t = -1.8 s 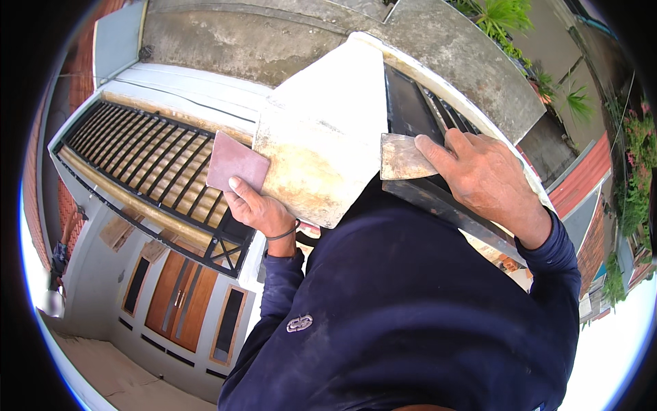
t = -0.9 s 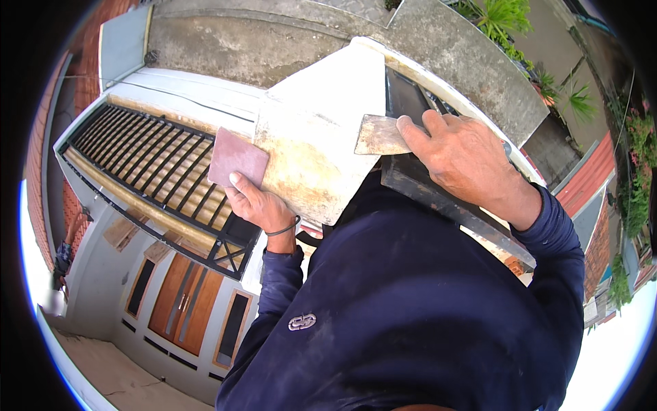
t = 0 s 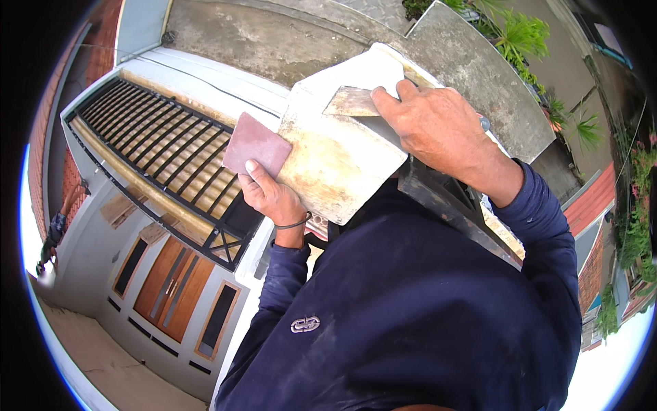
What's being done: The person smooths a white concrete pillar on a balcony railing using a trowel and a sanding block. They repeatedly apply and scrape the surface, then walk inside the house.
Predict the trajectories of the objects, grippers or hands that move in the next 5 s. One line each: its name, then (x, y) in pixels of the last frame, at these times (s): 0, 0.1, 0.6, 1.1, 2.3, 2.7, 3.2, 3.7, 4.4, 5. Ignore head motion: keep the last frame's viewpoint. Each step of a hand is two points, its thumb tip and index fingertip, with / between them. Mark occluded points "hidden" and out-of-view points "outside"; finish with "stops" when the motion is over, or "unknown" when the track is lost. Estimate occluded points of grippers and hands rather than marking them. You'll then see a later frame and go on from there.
reddish-pink sandpaper pad: (257, 147) (257, 147) (257, 146) (257, 144) (265, 197) (265, 196) (264, 196) (264, 197) (261, 199) (257, 191)
metal putty knife (trowel): (361, 103) (369, 107) (322, 81) (362, 44) (295, 119) (301, 115) (299, 142) (279, 162) (349, 227) (365, 209)
left hand: (247, 163)/(266, 167) (248, 163)/(266, 167) (251, 162)/(260, 151) (249, 166)/(256, 149) (263, 211)/(263, 206) (262, 209)/(263, 207) (262, 209)/(265, 209) (263, 210)/(265, 207) (257, 208)/(238, 199) (256, 201)/(251, 193)
right hand: (407, 118)/(387, 95) (410, 120)/(391, 98) (366, 92)/(350, 76) (370, 58)/(394, 44) (294, 104)/(284, 107) (301, 105)/(289, 108) (300, 118)/(286, 123) (292, 157)/(272, 153) (357, 261)/(353, 243) (372, 235)/(372, 208)

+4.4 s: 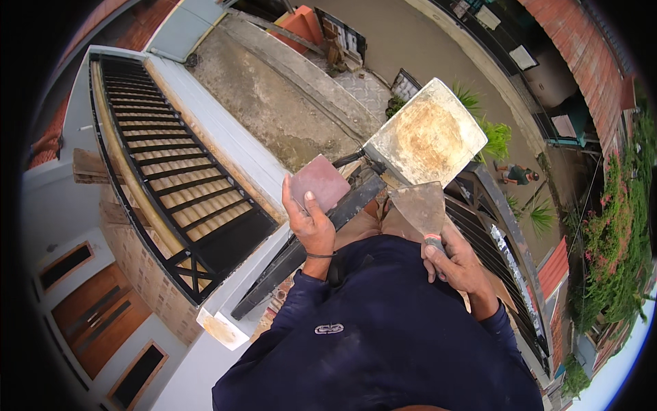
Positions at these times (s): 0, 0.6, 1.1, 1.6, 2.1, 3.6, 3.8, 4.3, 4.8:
reddish-pink sandpaper pad: (319, 184) (318, 175) (326, 173) (328, 171) (329, 170) (330, 167) stops
metal putty knife (trowel): (424, 213) (427, 208) (415, 191) (415, 187) (414, 183) (390, 154) (416, 183) (410, 174) (434, 214)
left hand: (308, 193)/(288, 177) (308, 188)/(309, 175) (317, 183)/(319, 172) (327, 181)/(327, 170) (328, 180)/(329, 171) (334, 181)/(335, 171) (334, 181)/(335, 171) (332, 180)/(333, 169) (328, 178)/(330, 167)
right hand: (430, 248)/(421, 235) (429, 238)/(428, 213) (416, 225)/(416, 202) (415, 218)/(417, 196) (412, 210)/(413, 190) (400, 189)/(400, 170) (417, 211)/(418, 193) (414, 205)/(416, 188) (425, 244)/(433, 227)

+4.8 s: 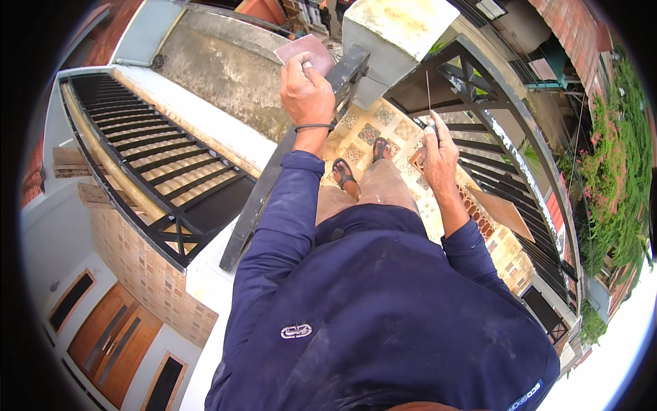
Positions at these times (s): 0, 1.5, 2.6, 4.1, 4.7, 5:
reddish-pink sandpaper pad: (309, 52) (305, 54) (304, 53) (294, 55) stops
metal putty knife (trowel): (428, 98) (432, 78) (424, 72) (427, 48) (437, 44) (385, 120)
left hand: (307, 66)/(307, 56) (304, 67)/(306, 57) (303, 67)/(306, 57) (293, 68)/(292, 60) (296, 63)/(297, 56) (291, 63)/(293, 55)
right hand: (427, 131)/(431, 113) (432, 103)/(432, 87) (421, 92)/(423, 75) (422, 69)/(420, 56) (427, 59)/(426, 49) (376, 145)/(383, 128)

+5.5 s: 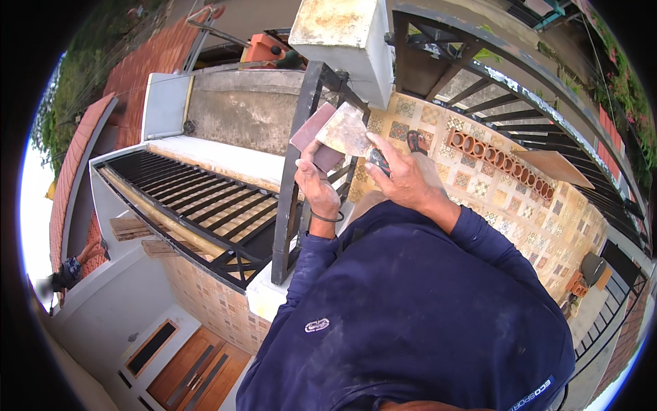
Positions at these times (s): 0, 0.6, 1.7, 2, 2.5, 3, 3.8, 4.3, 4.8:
reddish-pink sandpaper pad: (314, 134) (312, 154) (332, 177) (333, 173) (330, 168) (352, 147) (389, 71) (369, 25) (358, 50)
metal putty knife (trowel): (350, 135) (348, 165) (365, 172) (412, 107) (364, 159) (326, 151) (249, 170) (269, 141) (273, 144)
left hand: (292, 160)/(320, 134) (310, 164)/(295, 146) (324, 173)/(333, 158) (315, 171)/(310, 154) (320, 169)/(320, 151) (326, 179)/(333, 153) (255, 172)/(267, 157) (274, 145)/(270, 150) (276, 146)/(273, 153)
right hand: (368, 167)/(370, 133) (381, 181)/(370, 158) (390, 178)/(398, 190) (417, 132)/(413, 131) (395, 184)/(383, 167) (359, 183)/(356, 161) (388, 74)/(395, 59) (364, 37)/(374, 29) (350, 48)/(365, 37)

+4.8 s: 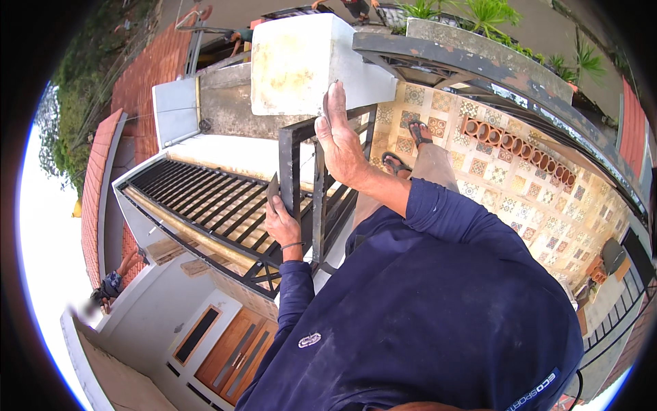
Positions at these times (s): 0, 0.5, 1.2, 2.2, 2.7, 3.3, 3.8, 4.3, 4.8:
reddish-pink sandpaper pad: (326, 102) (333, 77) (332, 69) (332, 46) (328, 66) (330, 60) (335, 61) (333, 86) (342, 80)
right hand: (315, 108)/(335, 77) (328, 86)/(342, 67) (330, 80)/(340, 60) (329, 69)/(339, 46) (326, 76)/(335, 48) (324, 73)/(334, 52) (330, 75)/(341, 52) (330, 89)/(341, 64) (338, 88)/(341, 71)

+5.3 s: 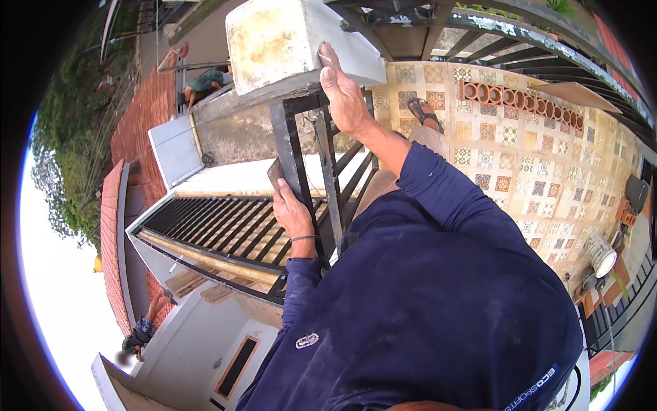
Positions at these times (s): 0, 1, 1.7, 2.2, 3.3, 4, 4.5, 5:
reddish-pink sandpaper pad: (321, 55) (322, 54) (328, 40) (312, 65) (332, 51) (338, 43) (336, 54) hidden
metal putty knife (trowel): (276, 175) (259, 145) (263, 10) (266, 9) (279, 9) (277, 15) (278, 19) (291, 10)
left hand: (280, 179)/(286, 179) (266, 153)/(255, 142) (256, 24)/(250, 16) (259, 21)/(250, 14) (265, 28)/(257, 16) (263, 34)/(257, 18) (264, 36)/(258, 18) (279, 28)/(267, 16)
right hand: (329, 61)/(327, 48) (328, 59)/(327, 47) (326, 55)/(324, 45) (313, 67)/(313, 40) (336, 50)/(341, 46) (337, 39)/(342, 47) (332, 48)/(343, 49) (347, 38)/(339, 49)

